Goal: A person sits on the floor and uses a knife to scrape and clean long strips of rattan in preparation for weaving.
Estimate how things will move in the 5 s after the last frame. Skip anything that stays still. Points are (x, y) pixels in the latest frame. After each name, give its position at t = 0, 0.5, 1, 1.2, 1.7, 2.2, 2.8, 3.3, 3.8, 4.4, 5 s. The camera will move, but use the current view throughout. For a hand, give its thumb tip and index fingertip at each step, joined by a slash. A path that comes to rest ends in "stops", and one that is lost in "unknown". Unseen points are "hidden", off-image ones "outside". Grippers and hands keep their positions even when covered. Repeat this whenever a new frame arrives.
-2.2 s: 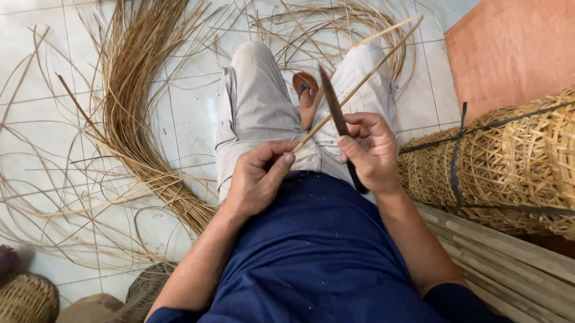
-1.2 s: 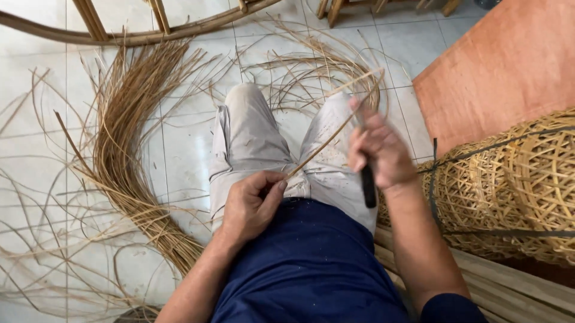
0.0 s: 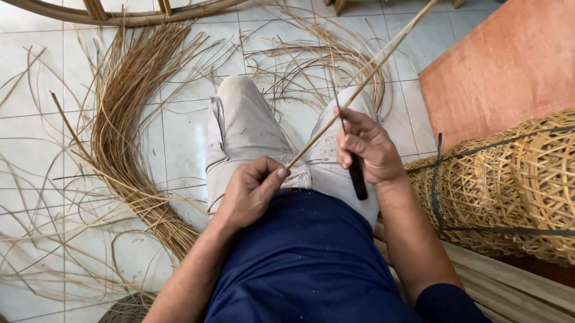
black-handled knife: (345, 133) (318, 168) (313, 176) (339, 149) (295, 174) (311, 164) (293, 179) (347, 137) (341, 142) (299, 170) (316, 160)
long thin rattan strip: (343, 108) (332, 113) (339, 129) (332, 114) (331, 137) (331, 116) (332, 125) (342, 112) (332, 113) (327, 132) (327, 112)
right hand: (342, 141)/(337, 113) (313, 166)/(301, 135) (309, 181)/(298, 154) (331, 149)/(325, 113) (300, 184)/(287, 154) (309, 167)/(298, 136) (298, 191)/(285, 160) (341, 142)/(330, 108) (335, 135)/(325, 110) (301, 179)/(287, 152) (313, 160)/(304, 127)

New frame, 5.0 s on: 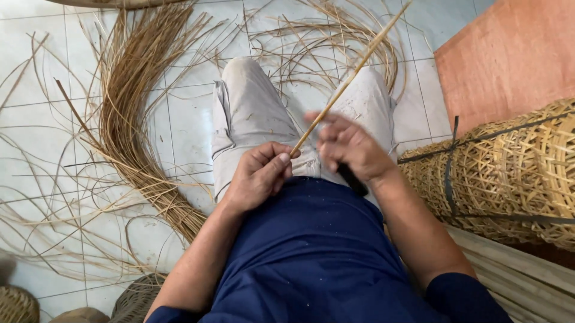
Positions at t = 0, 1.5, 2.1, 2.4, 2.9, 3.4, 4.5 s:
black-handled knife: (325, 148) (300, 148) (297, 150) (298, 148) (297, 147) (296, 154) (364, 116)
left hand: (286, 156)/(296, 155) (300, 152)/(303, 144) (299, 153)/(307, 156) (297, 149)/(304, 153) (293, 149)/(296, 153) (298, 154)/(304, 155) (281, 163)/(285, 168)
right hand: (321, 148)/(312, 113) (303, 159)/(294, 128) (298, 162)/(293, 126) (298, 159)/(305, 129) (298, 155)/(294, 137) (297, 163)/(294, 132) (360, 103)/(354, 79)

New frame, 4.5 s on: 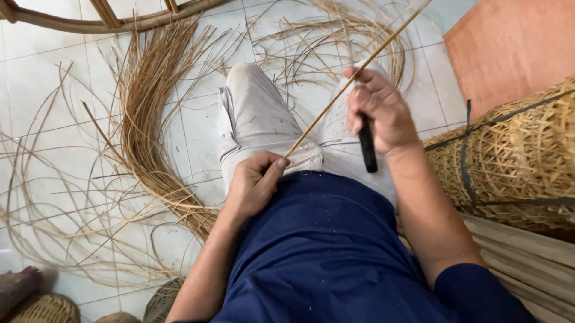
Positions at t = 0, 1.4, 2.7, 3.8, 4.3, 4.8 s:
black-handled knife: (360, 108) (305, 149) (297, 149) (296, 151) (375, 118) (324, 147)
long thin rattan strip: (343, 90) (334, 74) (335, 101) (323, 89) (328, 78) (343, 87)
left hand: (283, 160)/(288, 166) (283, 157)/(296, 146) (295, 152)/(295, 156) (293, 155)/(290, 155) (278, 152)/(287, 145) (286, 157)/(297, 156)
right hand: (355, 95)/(347, 72) (307, 158)/(295, 126) (301, 159)/(295, 140) (297, 158)/(286, 137) (370, 108)/(364, 79) (317, 152)/(306, 125)

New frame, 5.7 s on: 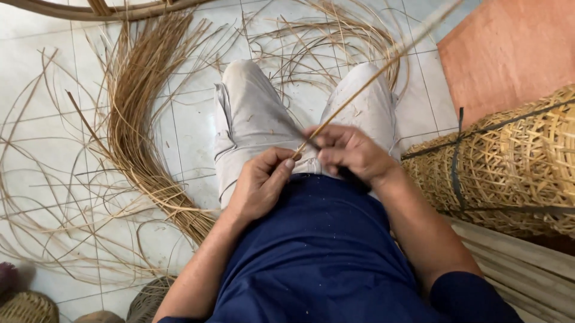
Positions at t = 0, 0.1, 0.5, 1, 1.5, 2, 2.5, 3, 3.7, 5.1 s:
black-handled knife: (319, 150) (348, 116) (345, 117) (319, 158) (336, 136) (326, 141) (306, 158) (338, 129) (340, 114) (295, 157)
long thin rattan strip: (346, 103) (342, 99) (341, 95) (337, 95) (342, 96) (346, 96) (343, 96) (336, 91) (336, 91) (315, 93)
left hand: (292, 160)/(299, 160) (286, 162)/(291, 168) (284, 156)/(289, 168) (292, 153)/(297, 162) (293, 161)/(292, 159) (286, 156)/(293, 156) (285, 155)/(293, 160) (289, 159)/(293, 157) (282, 155)/(291, 159) (294, 153)/(297, 165)
right hand: (318, 159)/(306, 134) (342, 123)/(330, 98) (341, 123)/(331, 93) (315, 163)/(298, 135) (334, 136)/(321, 107) (324, 145)/(311, 116) (308, 166)/(292, 137) (335, 129)/(327, 97) (339, 120)/(332, 91) (296, 169)/(292, 141)

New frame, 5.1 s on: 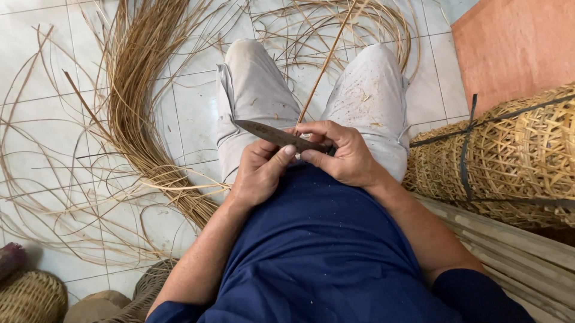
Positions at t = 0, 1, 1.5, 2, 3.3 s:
black-handled knife: (298, 143) (310, 144) (331, 114) (313, 139) (317, 135)
long thin rattan strip: (322, 74) (322, 109) (342, 92) (331, 89) (353, 76)
left hand: (298, 139)/(302, 151) (293, 144)/(294, 149) (293, 147)/(296, 148) (294, 144)/(296, 146) (289, 142)/(289, 147)
right hand: (300, 155)/(296, 126) (312, 152)/(307, 112) (329, 116)/(320, 101) (314, 146)/(307, 129) (315, 146)/(313, 135)

